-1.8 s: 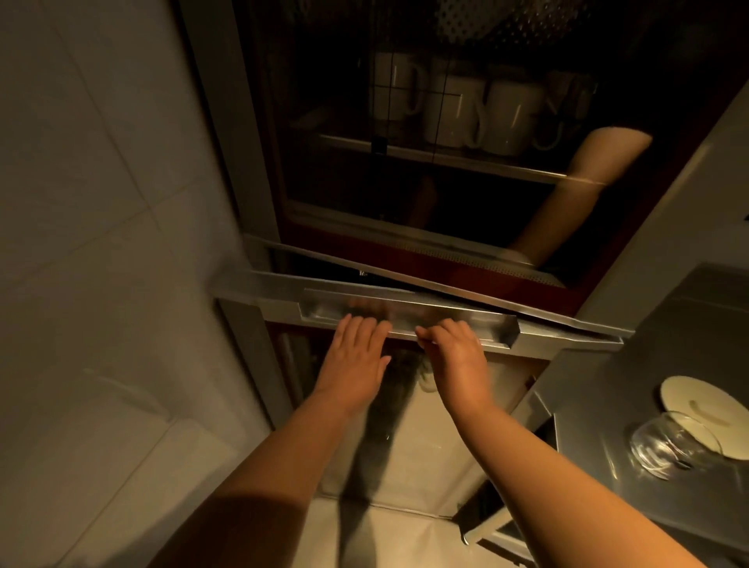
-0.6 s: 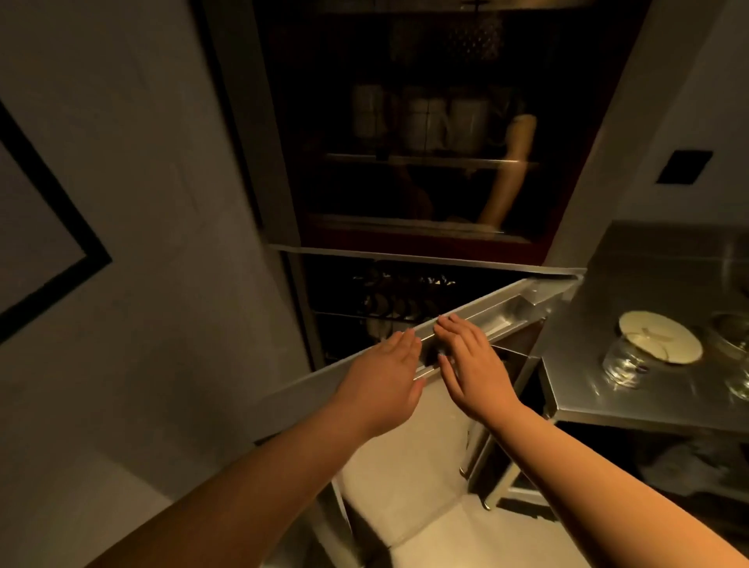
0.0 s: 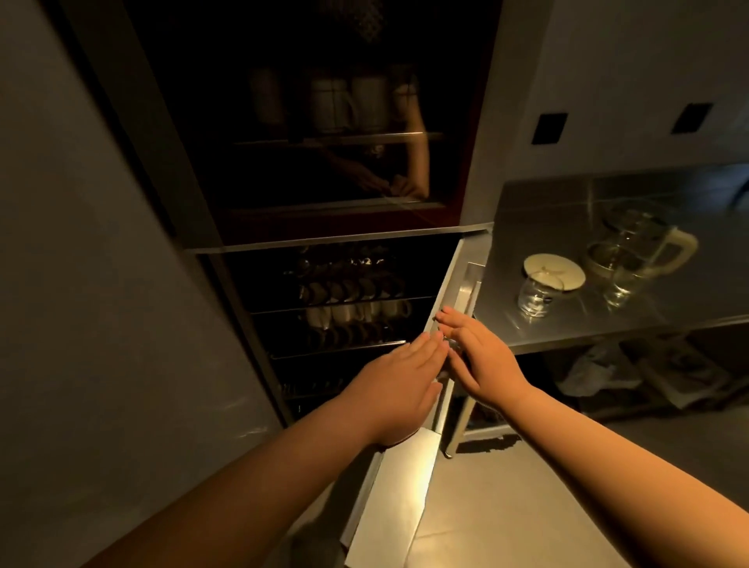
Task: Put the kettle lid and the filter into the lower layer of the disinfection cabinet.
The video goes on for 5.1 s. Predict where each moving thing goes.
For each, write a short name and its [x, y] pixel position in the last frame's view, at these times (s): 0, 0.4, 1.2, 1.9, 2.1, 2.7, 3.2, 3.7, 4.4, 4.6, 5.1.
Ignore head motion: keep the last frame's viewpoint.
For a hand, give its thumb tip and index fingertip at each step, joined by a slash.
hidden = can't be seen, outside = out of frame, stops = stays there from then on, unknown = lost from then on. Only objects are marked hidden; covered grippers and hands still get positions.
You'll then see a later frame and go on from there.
glass cabinet door with metal handle: [424, 427] [486, 437] [536, 440] [523, 394] [523, 411] stops
round cream kettle lid: [554, 272] [554, 272] [554, 272] [554, 272] [554, 272] [554, 272] [554, 272] [549, 271] [550, 270] [552, 264] [570, 233]
glass kettle with cream handle: [628, 242] [628, 242] [628, 242] [628, 242] [628, 242] [628, 242] [628, 242] [622, 241] [623, 242] [623, 242] [641, 216]
left hand: [443, 375]/[449, 331] [510, 394]/[511, 340] [558, 363]/[550, 301] [552, 296]/[565, 277] [559, 279]/[569, 262] [602, 253]/[606, 236] [575, 271]/[582, 257] [549, 280]/[565, 268] [552, 274]/[564, 267] [550, 272]/[566, 260] [563, 250]/[585, 228]
right hand: [442, 348]/[433, 326] [499, 355]/[485, 324] [561, 353]/[543, 324] [547, 319]/[549, 284] [563, 295]/[572, 264] [616, 249]/[634, 228] [614, 230]/[627, 210] [615, 237]/[615, 222] [618, 235]/[616, 225] [617, 235]/[616, 223] [634, 217]/[631, 203]

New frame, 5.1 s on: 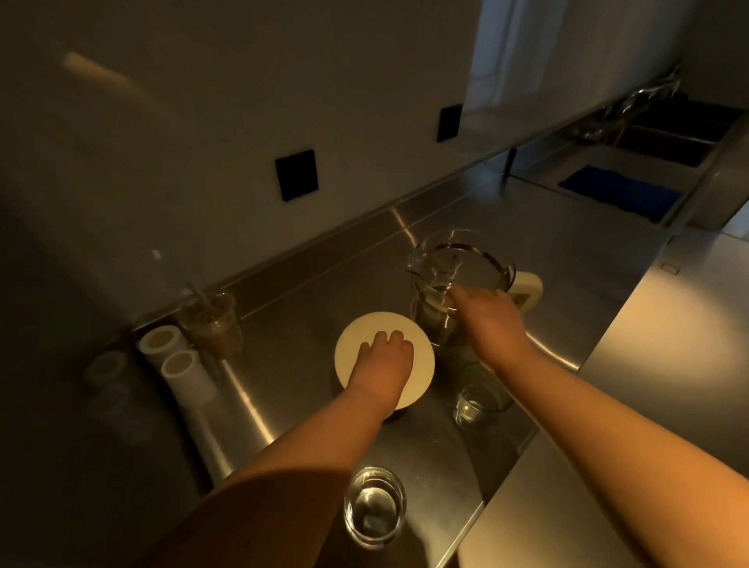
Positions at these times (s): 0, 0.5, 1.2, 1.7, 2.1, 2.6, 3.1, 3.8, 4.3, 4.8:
round cream kettle lid: [384, 360] [407, 403] outside hidden hidden hidden hidden hidden outside outside
glass kettle with cream handle: [458, 287] [511, 303] outside hidden hidden hidden outside outside outside outside
left hand: [385, 391]/[401, 341] [401, 430]/[430, 363] outside unknown
right hand: [457, 321]/[446, 297] [525, 345]/[517, 332] unknown

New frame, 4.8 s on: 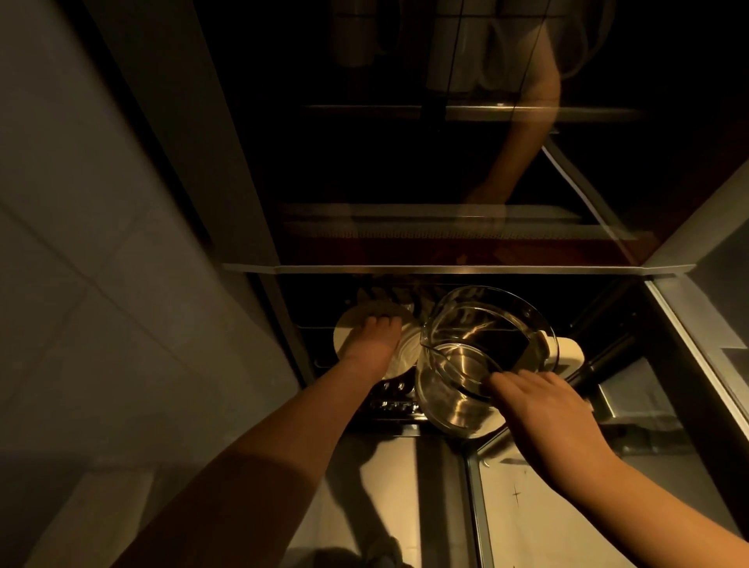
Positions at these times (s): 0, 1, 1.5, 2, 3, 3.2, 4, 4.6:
round cream kettle lid: [378, 340] [377, 323] [379, 313] [380, 299] stops
glass kettle with cream handle: [480, 361] [483, 356] [479, 358] [477, 370] [475, 374] [473, 372] [485, 372] [499, 365]
left hand: [377, 357]/[393, 318] [406, 345]/[396, 325] [379, 362]/[401, 317] [386, 384]/[390, 337] [385, 372]/[388, 325] [387, 373]/[390, 326] [478, 420]/[480, 382] [502, 400]/[504, 379]
right hand: [507, 445]/[484, 395] [513, 425]/[491, 386] [510, 424]/[489, 387] [502, 453]/[481, 404] [494, 449]/[473, 408] [495, 444]/[474, 404] [514, 456]/[488, 412] [529, 423]/[512, 388]

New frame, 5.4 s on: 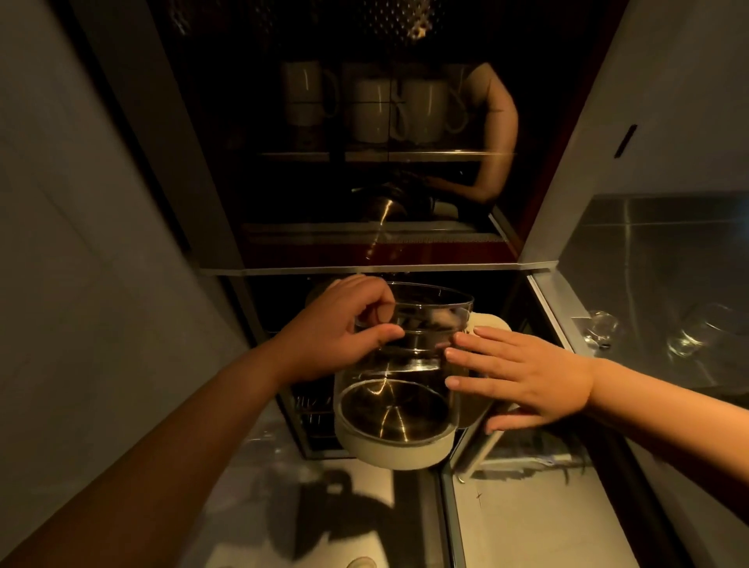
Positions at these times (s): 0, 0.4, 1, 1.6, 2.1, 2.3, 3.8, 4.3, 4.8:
glass kettle with cream handle: [400, 372] [406, 391] [410, 419] [407, 431] [416, 437] [423, 413] [419, 376] [424, 354] [427, 336]
left hand: [402, 329]/[387, 327] [399, 318]/[387, 318] [388, 323]/[383, 332] [389, 327]/[407, 321] [405, 362]/[416, 350] [467, 471]/[448, 388] [445, 362]/[467, 340] unknown
right hand: [470, 411]/[438, 363] [490, 389]/[462, 399] [500, 436]/[470, 434] [501, 441]/[488, 426] [487, 440]/[453, 397] [472, 420]/[447, 363] unknown

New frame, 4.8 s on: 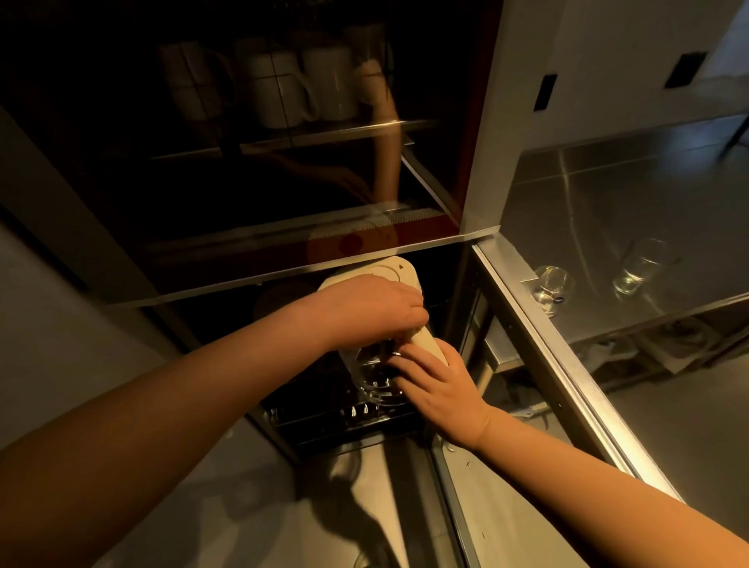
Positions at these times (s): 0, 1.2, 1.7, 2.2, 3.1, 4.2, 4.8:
glass kettle with cream handle: [377, 331] [386, 311] [385, 293] [378, 290] [368, 287] [364, 283] [369, 279]
left hand: [398, 330]/[426, 320] [399, 313]/[429, 305] [393, 306]/[423, 297] [387, 314]/[420, 279] [391, 327]/[381, 289] [379, 314]/[376, 274] [385, 335]/[385, 286]
right hand: [427, 350]/[377, 358] [413, 345]/[384, 334] [404, 340]/[405, 316] [401, 364]/[399, 298] [387, 336]/[393, 281] [396, 348]/[385, 284] [404, 345]/[387, 287]

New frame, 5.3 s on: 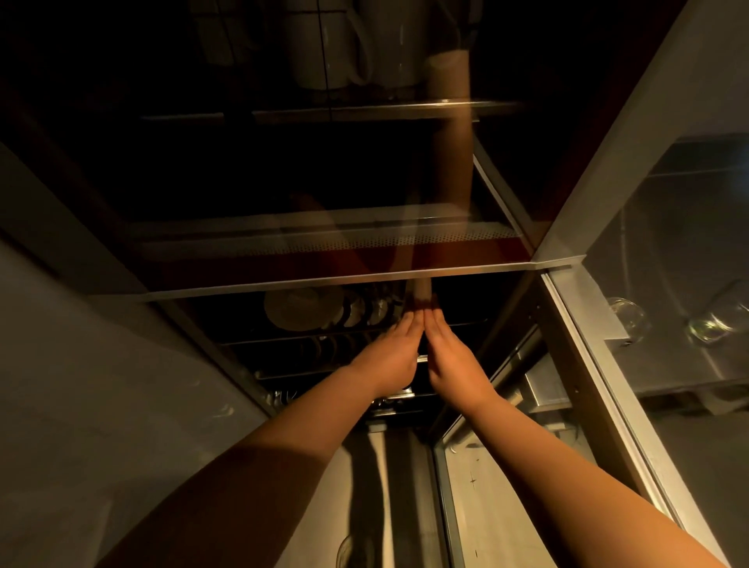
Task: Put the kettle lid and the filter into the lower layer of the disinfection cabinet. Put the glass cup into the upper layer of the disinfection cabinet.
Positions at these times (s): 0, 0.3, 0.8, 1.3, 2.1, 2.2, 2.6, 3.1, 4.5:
tall clear glass cup: [721, 315] [721, 315] [721, 315] [721, 315] [721, 315] [721, 315] [738, 316] [736, 318] [658, 306]
left hand: [411, 349]/[420, 306] [406, 352]/[424, 306] [428, 343]/[439, 295] [586, 352]/[615, 287] [665, 339]/[687, 285] [652, 343]/[679, 290] [624, 341]/[651, 307] [644, 334]/[676, 304] [634, 333]/[627, 282]
right hand: [431, 359]/[424, 305] [437, 361]/[432, 307] [445, 351]/[433, 300] [576, 361]/[589, 288] [740, 325]/outside [748, 324]/outside [731, 336]/[744, 298] outside/[745, 320] [685, 333]/[672, 310]

